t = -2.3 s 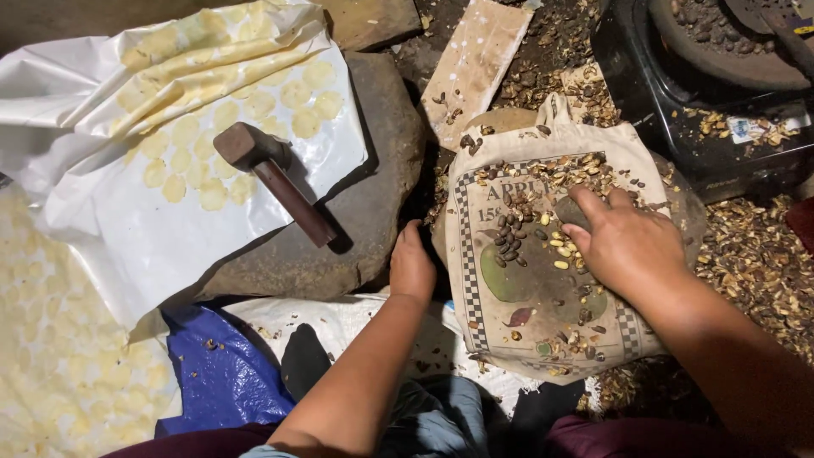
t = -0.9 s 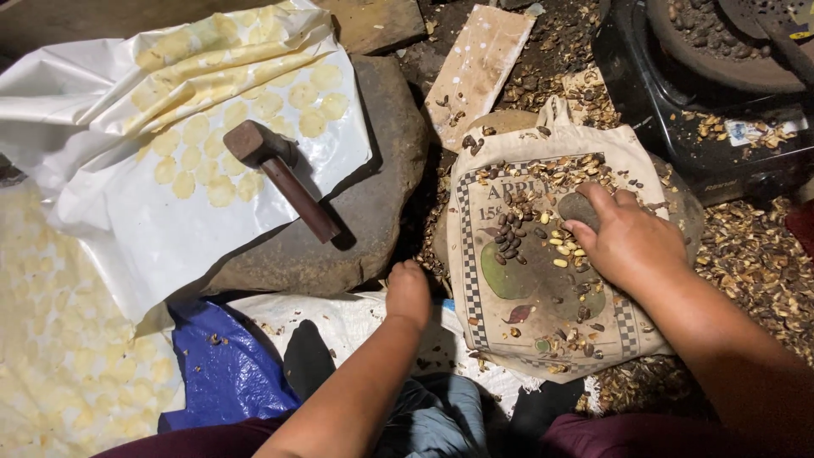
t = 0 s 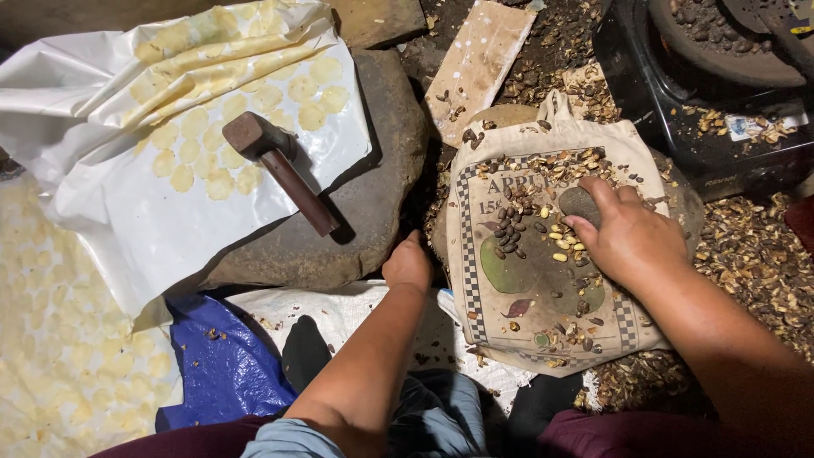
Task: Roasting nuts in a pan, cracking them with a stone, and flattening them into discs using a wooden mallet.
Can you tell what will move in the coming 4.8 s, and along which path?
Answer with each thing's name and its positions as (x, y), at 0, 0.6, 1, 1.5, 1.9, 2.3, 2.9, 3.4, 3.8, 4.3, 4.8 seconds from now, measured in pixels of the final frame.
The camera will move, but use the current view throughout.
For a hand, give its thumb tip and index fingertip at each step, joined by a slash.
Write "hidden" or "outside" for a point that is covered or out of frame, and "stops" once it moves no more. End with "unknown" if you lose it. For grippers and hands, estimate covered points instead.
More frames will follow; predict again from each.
round grey stone: (582, 206) (585, 208) (596, 212) (612, 209) (612, 209) (604, 210) (649, 199) stops
left hand: (415, 246)/(420, 242) (412, 263)/(412, 254) (411, 256)/(414, 253) (476, 237)/(476, 228) (586, 272)/(605, 245) (561, 354)/(560, 347) (537, 223)/(548, 207) (568, 247)/(572, 241) (583, 259)/(578, 244) (529, 247)/(535, 230) (525, 248)/(535, 247)
right hand: (575, 215)/(593, 180) (576, 217)/(592, 180) (583, 239)/(586, 188) (590, 219)/(571, 216) (683, 120)/(658, 135) (582, 232)/(591, 182) (569, 224)/(570, 221) (595, 240)/(593, 240) (587, 228)/(587, 255) (602, 241)/(593, 233) (596, 245)/(599, 242)

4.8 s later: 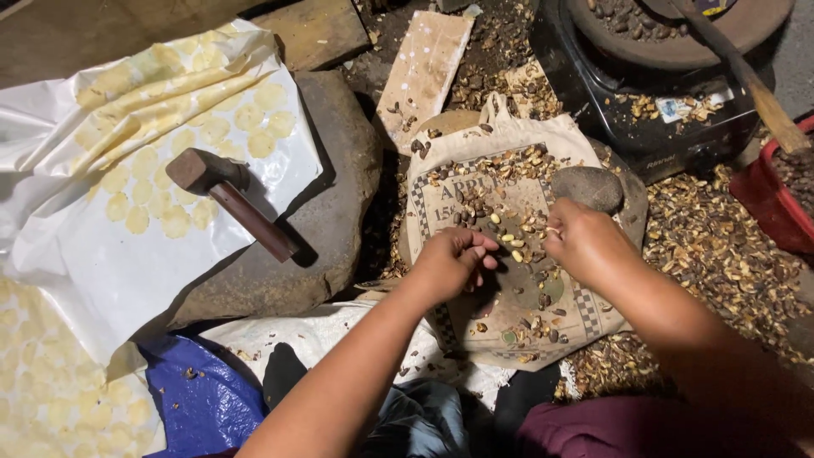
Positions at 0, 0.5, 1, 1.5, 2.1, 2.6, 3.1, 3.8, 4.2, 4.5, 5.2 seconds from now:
wooden mallet: (225, 196) (225, 196) (225, 196) (225, 196) (225, 196) (225, 196) (225, 196) (225, 196) (225, 196) (225, 196) (203, 192)
handful of peeled yellow kernels: (511, 243) hidden hidden hidden hidden (456, 240) (477, 217) (504, 272) (484, 271) (483, 262) hidden
left hand: (482, 249)/(493, 247) (519, 251)/(519, 249) (513, 253)/(522, 247) (484, 236)/(483, 245) (460, 213)/(477, 233) (468, 239)/(474, 230) (465, 208)/(487, 193) (499, 217)/(547, 188) (485, 218)/(527, 190) (493, 237)/(505, 240) (14, 190)/(63, 180)
right hand: (548, 237)/(552, 234) (541, 237)/(541, 229) (557, 245)/(547, 237) (533, 244)/(526, 242) (519, 246)/(517, 237) (497, 221)/(492, 215) (551, 210)/(537, 206) (598, 189)/(588, 174) (511, 265)/(488, 241) (567, 226)/(553, 192) (209, 221)/(238, 191)

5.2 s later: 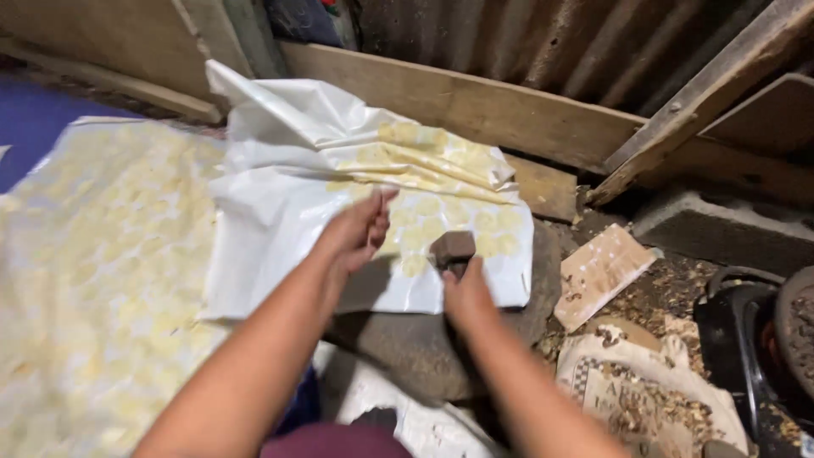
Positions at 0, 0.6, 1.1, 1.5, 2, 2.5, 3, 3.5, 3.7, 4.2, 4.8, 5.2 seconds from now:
wooden mallet: (454, 261) (621, 263) (546, 257) (545, 257) (645, 251) (535, 262) (551, 263) (514, 303) (539, 276) (516, 294) (529, 286) (611, 295)
left hand: (380, 192)/(396, 199) (508, 271)/(506, 270) (442, 244)/(447, 238) (438, 243)/(441, 240) (499, 263)/(507, 254) (434, 253)/(437, 236) (487, 286)/(492, 278) (424, 246)/(426, 235) (415, 243)/(421, 234) (469, 309)/(472, 312) (476, 285)/(474, 281) (477, 277)/(478, 270)
right hand: (443, 284)/(467, 274) (584, 272)/(591, 293) (528, 269)/(550, 281) (524, 263)/(550, 272) (598, 257)/(603, 254) (512, 275)/(533, 289) (529, 276)/(551, 287) (501, 305)/(532, 311) (518, 289)/(541, 302) (506, 309)/(537, 303) (506, 296)/(526, 313) (562, 297)/(571, 303)

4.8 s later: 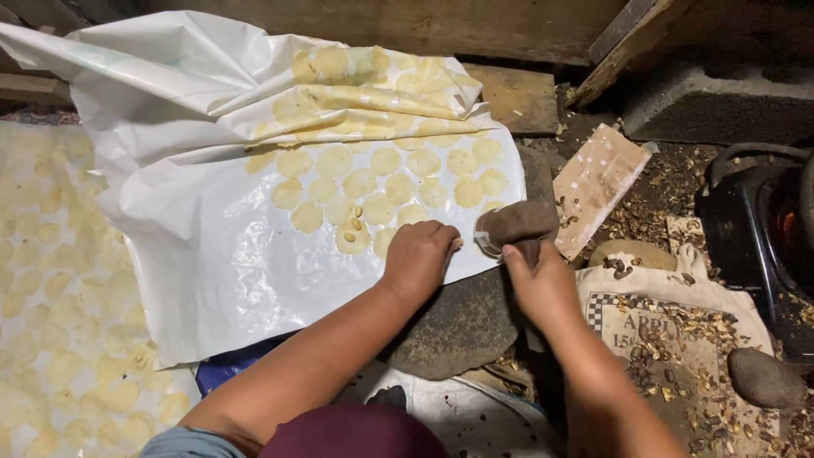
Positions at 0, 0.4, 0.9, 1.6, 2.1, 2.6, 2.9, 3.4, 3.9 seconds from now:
wooden mallet: (524, 237) (647, 253) (527, 227) (501, 218) (483, 222) (653, 155) (478, 234) (491, 215) (621, 233)
left hand: (458, 244)/(456, 239) (458, 236)/(458, 227) (367, 212)/(369, 203) (431, 214)/(431, 187) (369, 218)/(375, 205) (463, 227)/(477, 197) (377, 238)/(371, 221) (359, 244)/(366, 233) (441, 252)/(454, 218)
right hand: (498, 254)/(524, 266) (576, 263)/(588, 264) (496, 251)/(527, 259) (490, 232)/(519, 216) (466, 235)/(493, 238) (621, 192)/(630, 170) (461, 248)/(497, 239) (479, 231)/(499, 220) (552, 252)/(564, 237)

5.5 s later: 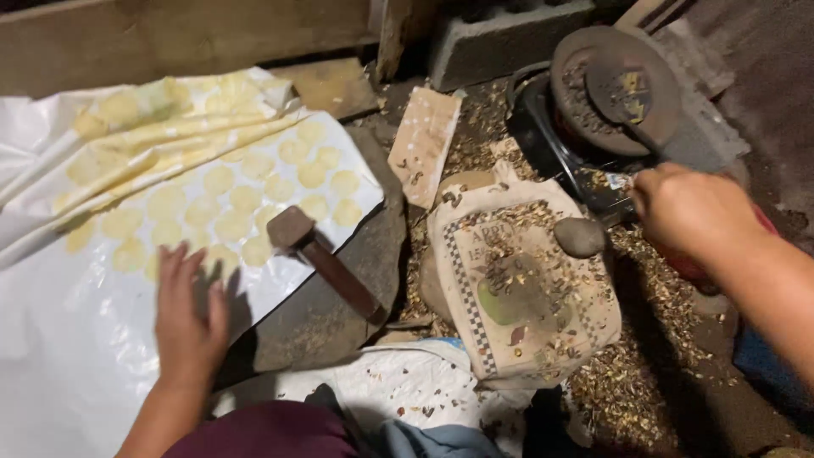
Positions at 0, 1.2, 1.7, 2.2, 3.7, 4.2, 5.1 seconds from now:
round grey stone: (580, 237) (580, 237) (580, 237) (580, 237) (544, 245) (558, 253) (555, 262)
slotted ladle with wooden handle: (632, 130) (630, 133) (678, 91) (651, 99) (641, 115) stops
right hand: (646, 197)/(654, 203) (655, 168)/(643, 160) (696, 176)/(699, 150) (675, 177)/(679, 156) (543, 245)/(541, 233) (557, 258)/(562, 238) (549, 263)/(549, 245)

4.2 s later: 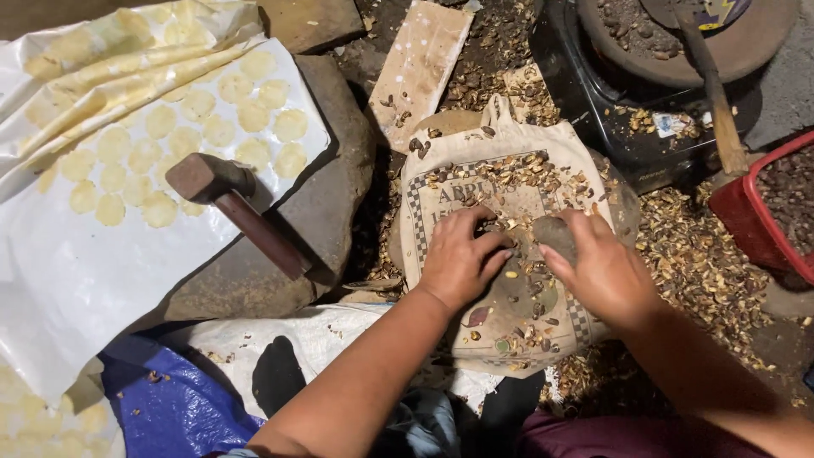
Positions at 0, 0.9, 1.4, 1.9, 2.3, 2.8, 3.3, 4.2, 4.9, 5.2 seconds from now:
round grey stone: (556, 238) (550, 249) (564, 224) (532, 218) (529, 214) (541, 218) (543, 227) (533, 217) (499, 223) (537, 228)
left hand: (510, 254)/(505, 242) (490, 242)/(493, 224) (503, 245)/(500, 224) (488, 238)/(486, 221) (488, 237)/(485, 230) (503, 242)/(496, 218) (490, 235)/(490, 214) (481, 238)/(479, 224) (473, 241)/(467, 220) (493, 235)/(488, 226)
right hand: (546, 248)/(562, 220) (534, 252)/(545, 228) (555, 237)/(566, 204) (534, 229)/(525, 196) (527, 218)/(521, 189) (541, 230)/(545, 190) (530, 233)/(547, 206) (530, 233)/(537, 196) (495, 239)/(489, 208) (535, 241)/(535, 209)

